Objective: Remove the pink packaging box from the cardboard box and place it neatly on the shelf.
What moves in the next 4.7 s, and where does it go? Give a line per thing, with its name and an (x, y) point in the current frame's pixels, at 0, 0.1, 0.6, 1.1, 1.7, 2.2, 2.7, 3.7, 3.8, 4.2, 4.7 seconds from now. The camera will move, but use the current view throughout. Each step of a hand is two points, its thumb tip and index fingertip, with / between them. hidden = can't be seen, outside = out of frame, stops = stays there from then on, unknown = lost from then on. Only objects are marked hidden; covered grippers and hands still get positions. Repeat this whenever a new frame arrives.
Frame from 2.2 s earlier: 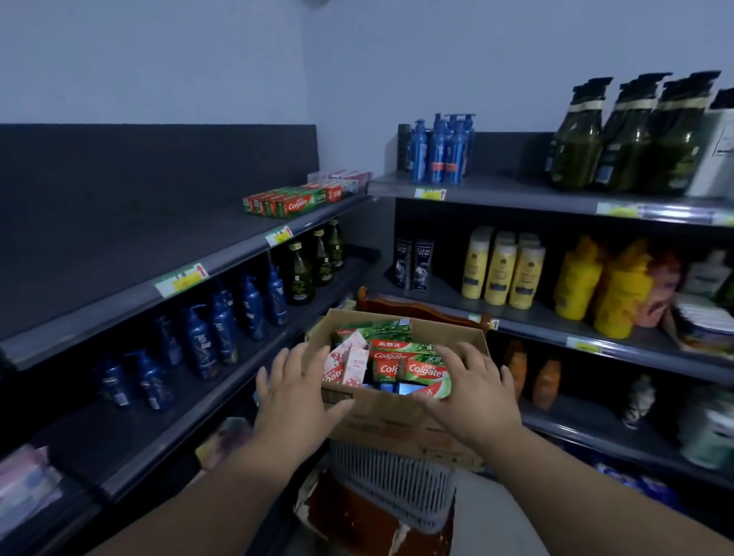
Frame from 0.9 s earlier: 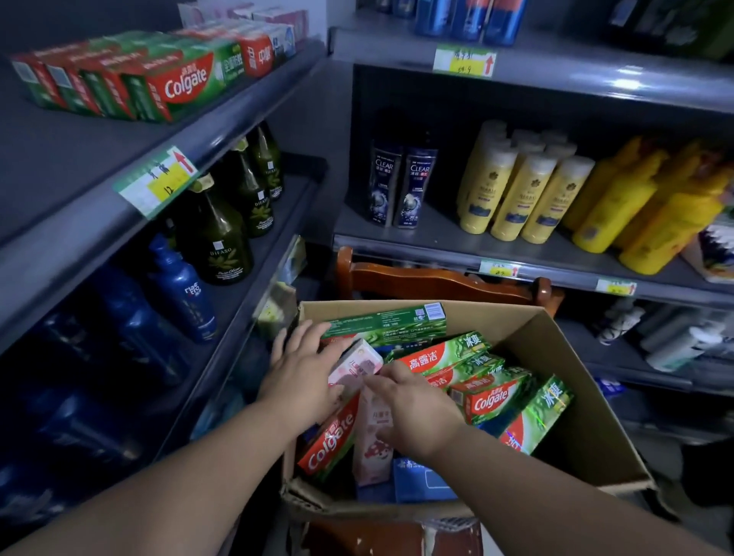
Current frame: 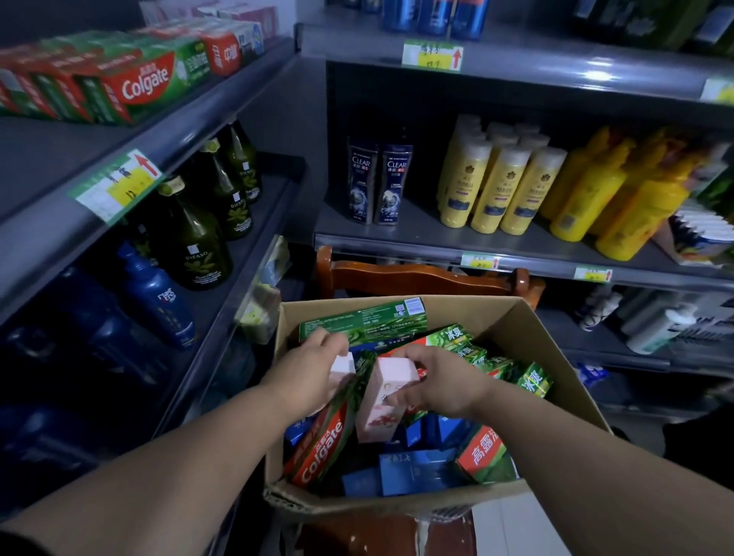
pink mushroom-print box: (341, 369) (333, 366) (314, 426) hidden hidden hidden hidden hidden hidden hidden hidden
pink mushroom-print box: (384, 399) (385, 388) (412, 397) outside hidden hidden hidden hidden hidden hidden hidden
left hand: (340, 372)/(346, 351) (332, 367)/(339, 346) (314, 410)/(307, 375) unknown
right hand: (393, 402)/(388, 375) (393, 392)/(390, 363) (415, 378)/(408, 338) outside unknown

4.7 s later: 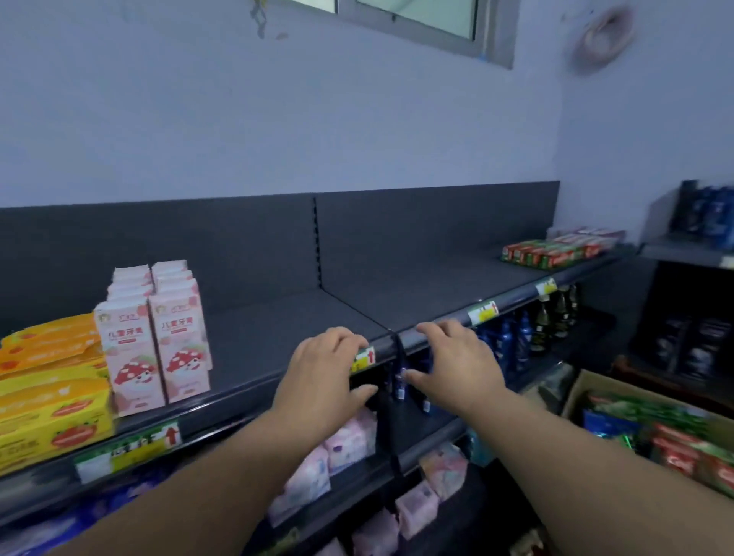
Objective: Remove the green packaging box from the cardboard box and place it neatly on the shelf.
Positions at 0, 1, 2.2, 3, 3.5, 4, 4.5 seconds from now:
green Colgate toothpaste box: hidden (703, 445) (703, 445) (701, 448) (644, 390) (564, 322) (484, 269)
green Colgate toothpaste box: outside outside outside outside (716, 441) (628, 347) (534, 295)
left hand: (380, 381)/(373, 337) (729, 481)/(701, 430) outside/(733, 460) (691, 439)/(665, 420) (656, 386)/(632, 371) (582, 324)/(567, 310) (489, 267)/(481, 255)
right hand: (398, 365)/(415, 319) outside outside outside outside (681, 358)/(668, 343) (568, 296)/(558, 277)

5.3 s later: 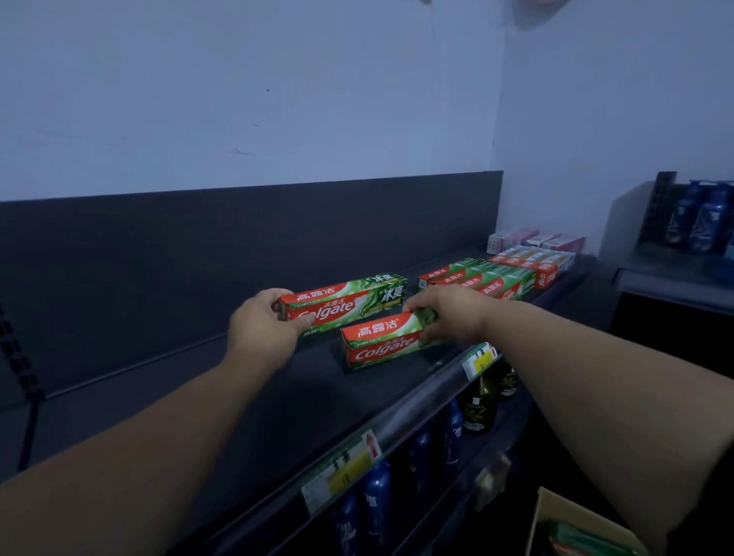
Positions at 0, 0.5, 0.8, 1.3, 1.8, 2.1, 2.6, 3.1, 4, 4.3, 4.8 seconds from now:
green Colgate toothpaste box: (388, 338) (376, 339) (371, 334) (358, 325) (362, 308) stops
green Colgate toothpaste box: outside outside outside outside outside outside outside outside outside outside (658, 484)
green Colgate toothpaste box: outside outside outside outside outside outside outside outside outside outside (724, 544)
left hand: (312, 313)/(296, 298) (336, 318)/(317, 302) (346, 327)/(314, 294) (345, 342)/(342, 311) (431, 360)/(414, 313) (570, 475)/(543, 397) outside outside outside outside (589, 506)/(569, 463)
right hand: (421, 337)/(402, 308) (414, 325)/(401, 312) (406, 315)/(396, 304) (375, 320)/(364, 301) (469, 360)/(475, 329) (610, 479)/(623, 432) outside outside outside outside outside

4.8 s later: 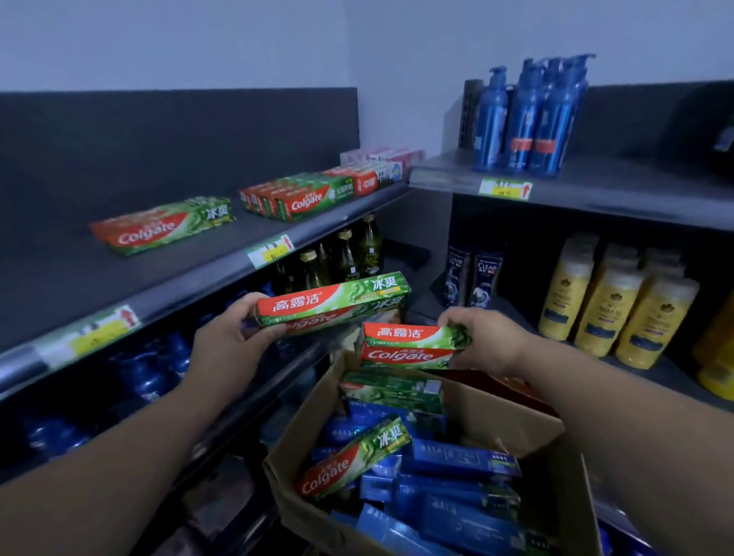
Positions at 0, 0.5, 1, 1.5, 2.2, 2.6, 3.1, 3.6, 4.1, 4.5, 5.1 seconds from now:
green Colgate toothpaste box: (333, 303) (172, 234) (156, 236) (169, 229) (185, 221) stops
green Colgate toothpaste box: (411, 345) (286, 262) (222, 239) (208, 247) (212, 226) stops
green Colgate toothpaste box: (353, 457) (353, 457) (353, 457) (353, 457) (353, 457) (353, 457) (369, 447) (366, 450) (390, 448) (394, 436) (373, 444)
left hand: (283, 325)/(276, 300) (114, 245)/(101, 228) (110, 249)/(86, 244) (134, 265)/(130, 213) (187, 240)/(177, 208) (324, 366)/(321, 335) (370, 450)/(366, 417) (359, 461)/(353, 441) (379, 447)/(377, 417) (361, 447)/(359, 421) (336, 448)/(341, 421)
right hand: (447, 366)/(441, 336) (309, 270)/(299, 238) (235, 230)/(218, 205) (185, 243)/(191, 210) (225, 245)/(244, 220) (370, 358)/(388, 335) (425, 453)/(437, 433) (425, 457)/(434, 437) (427, 439)/(432, 427) (431, 401)/(435, 410) (421, 407)/(430, 408)

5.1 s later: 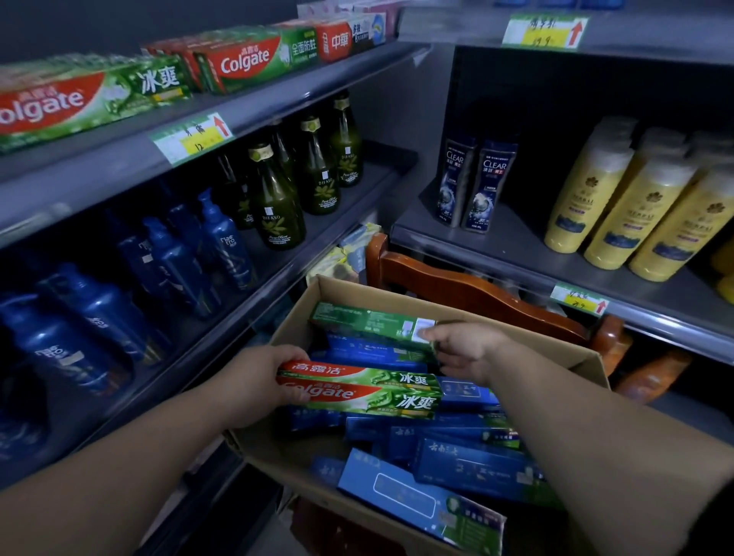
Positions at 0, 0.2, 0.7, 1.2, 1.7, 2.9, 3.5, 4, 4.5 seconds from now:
green Colgate toothpaste box: (358, 387) (354, 384) (345, 330) (345, 346) (266, 248) outside outside outside outside
green Colgate toothpaste box: (374, 327) (387, 347) (413, 394) (395, 400) (374, 313) (157, 121) (112, 136) (116, 127) (124, 94)
left hand: (311, 398)/(316, 364) (304, 390)/(311, 359) (299, 348)/(293, 315) (300, 364)/(291, 327) (213, 277)/(199, 247) outside outside outside (89, 124)/(55, 59)
right hand: (415, 338)/(424, 338) (448, 383)/(442, 358) (491, 408)/(472, 371) (449, 430)/(428, 381) (455, 333)/(427, 300) (191, 91)/(142, 37) (51, 114)/(75, 39) (70, 107)/(100, 32) (169, 140)/(206, 75)

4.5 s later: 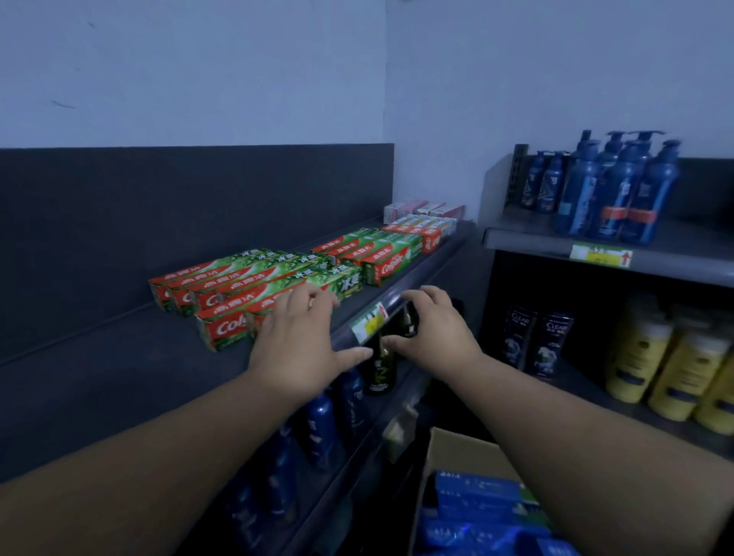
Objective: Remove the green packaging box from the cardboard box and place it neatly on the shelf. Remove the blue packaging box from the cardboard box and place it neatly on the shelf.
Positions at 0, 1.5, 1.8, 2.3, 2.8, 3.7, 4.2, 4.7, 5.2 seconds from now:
blue toothpaste box: (487, 488) (476, 494) (488, 501) (486, 490) (471, 489) (506, 502) (456, 373) (205, 237) (20, 267)
blue toothpaste box: outside outside outside outside (562, 534) outside (557, 486) (274, 353) (53, 366)
left hand: (376, 342)/(343, 296) (513, 551)/(488, 500) (502, 528)/(477, 470) (494, 513)/(473, 479) (489, 525)/(465, 493) (532, 552)/(506, 514) (488, 437)/(461, 405) (146, 291)/(114, 262) outside
right hand: (381, 335)/(401, 290) (542, 490)/(549, 512) (549, 494)/(553, 510) (587, 504)/(575, 508) outside/(579, 521) outside (618, 495)/(580, 457) (345, 348)/(319, 306) (132, 343)/(105, 312)

